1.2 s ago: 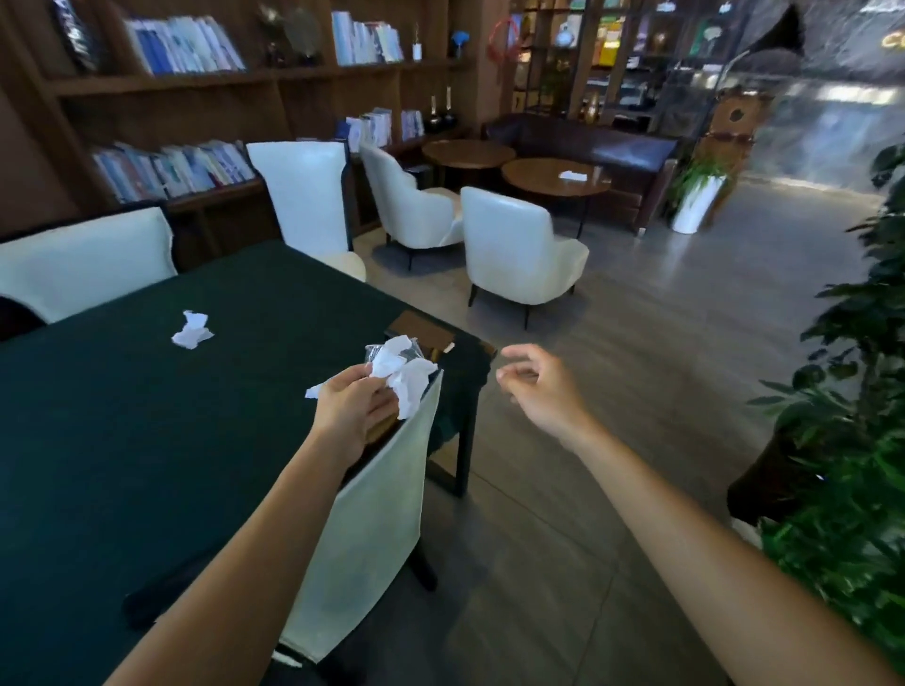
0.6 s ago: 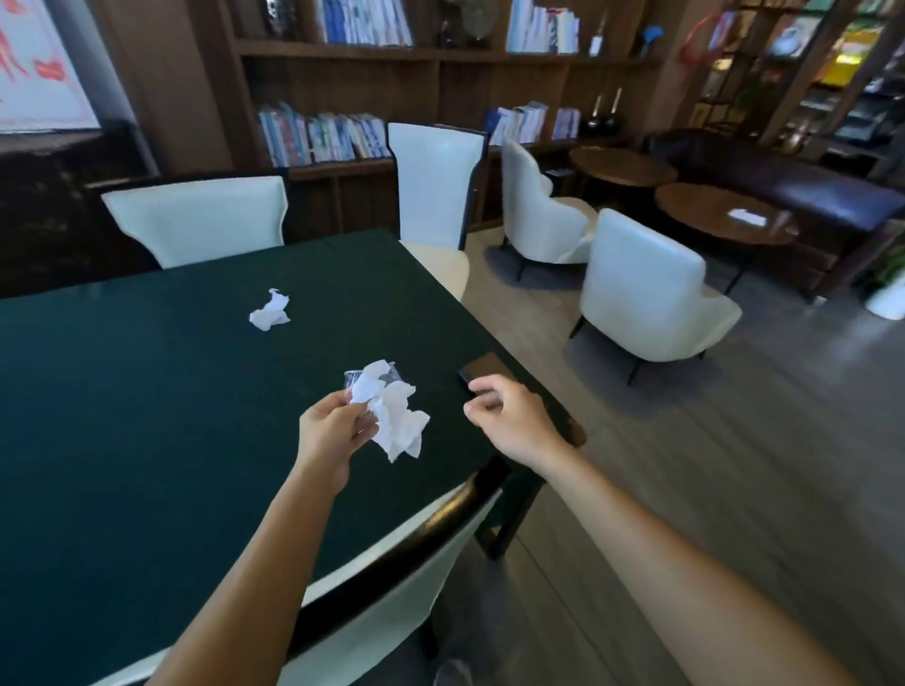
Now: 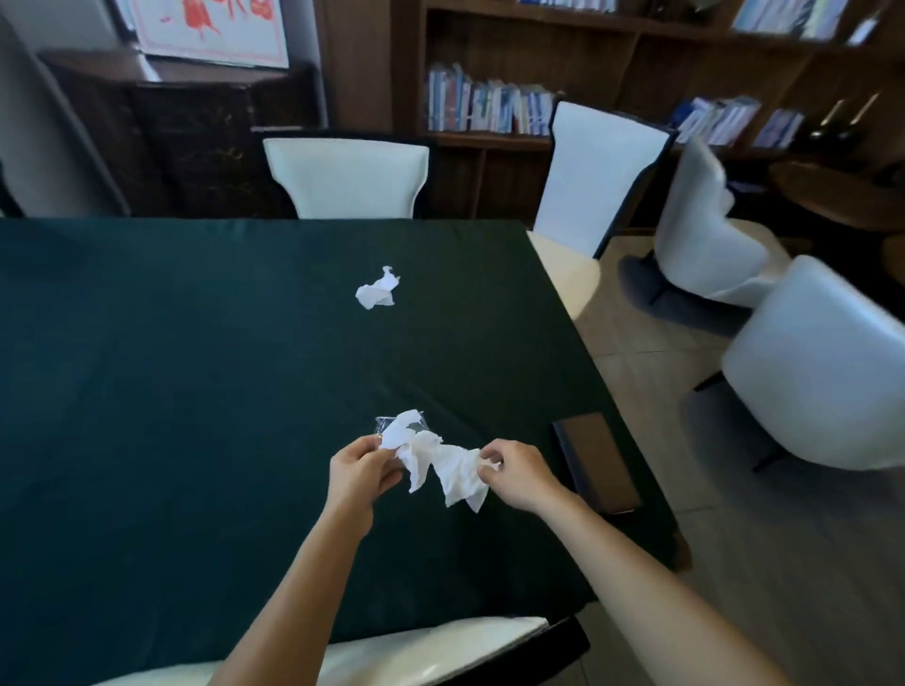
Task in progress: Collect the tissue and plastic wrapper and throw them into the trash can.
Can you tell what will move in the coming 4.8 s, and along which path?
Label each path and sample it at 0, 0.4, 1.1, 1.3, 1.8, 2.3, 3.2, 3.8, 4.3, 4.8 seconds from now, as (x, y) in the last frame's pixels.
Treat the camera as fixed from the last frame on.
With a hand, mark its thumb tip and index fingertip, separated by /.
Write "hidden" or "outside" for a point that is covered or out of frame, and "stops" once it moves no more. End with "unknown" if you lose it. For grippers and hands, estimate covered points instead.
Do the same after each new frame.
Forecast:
white tissue with clear plastic wrapper: (409, 441) (394, 433) (414, 356) (418, 342) (392, 312) (352, 326) (282, 309) outside hidden hidden
crumpled white tissue: (462, 474) (457, 468) (434, 356) hidden hidden hidden hidden hidden hidden hidden
crumpled white tissue: (378, 290) (378, 290) (378, 290) (378, 290) (378, 290) (377, 287) (264, 319) hidden hidden hidden
left hand: (397, 457)/(401, 452) (386, 442)/(389, 440) (426, 365)/(426, 360) (414, 348)/(421, 349) (395, 320)/(402, 317) (353, 338)/(356, 332) (281, 329)/(285, 323) outside unknown
right hand: (482, 469)/(480, 459) (481, 470)/(479, 483) (436, 345)/(430, 340) (429, 339)/(427, 331) (398, 312)/(389, 308) (386, 297)/(379, 300) (279, 292)/(272, 288) outside unknown

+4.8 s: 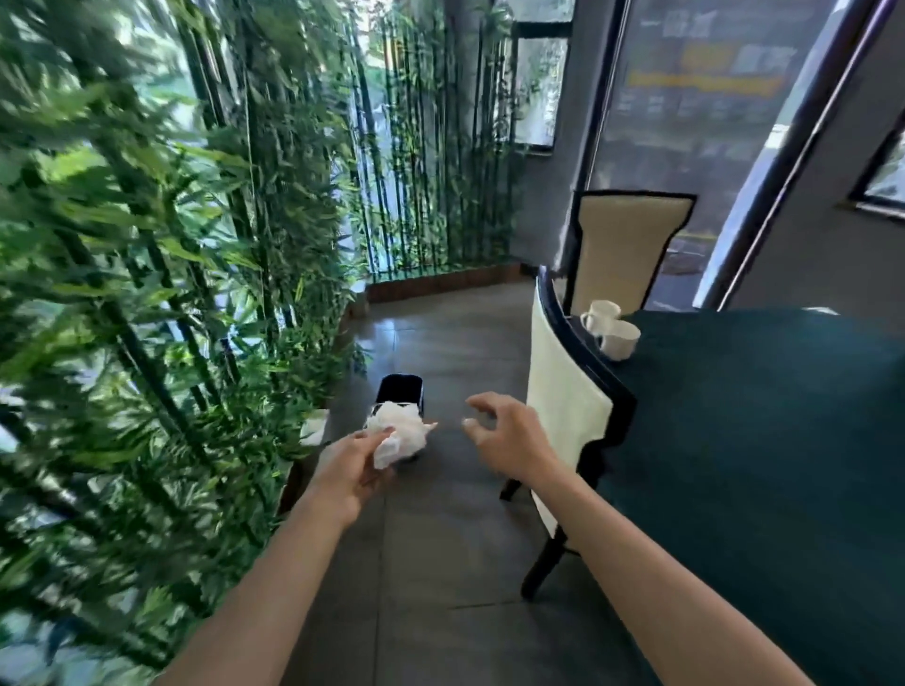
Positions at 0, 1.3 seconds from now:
white tissue with clear plastic wrapper: (397, 431) (387, 322)
left hand: (390, 432)/(391, 433) (387, 325)/(386, 324)
right hand: (467, 425)/(470, 405) (420, 323)/(420, 325)

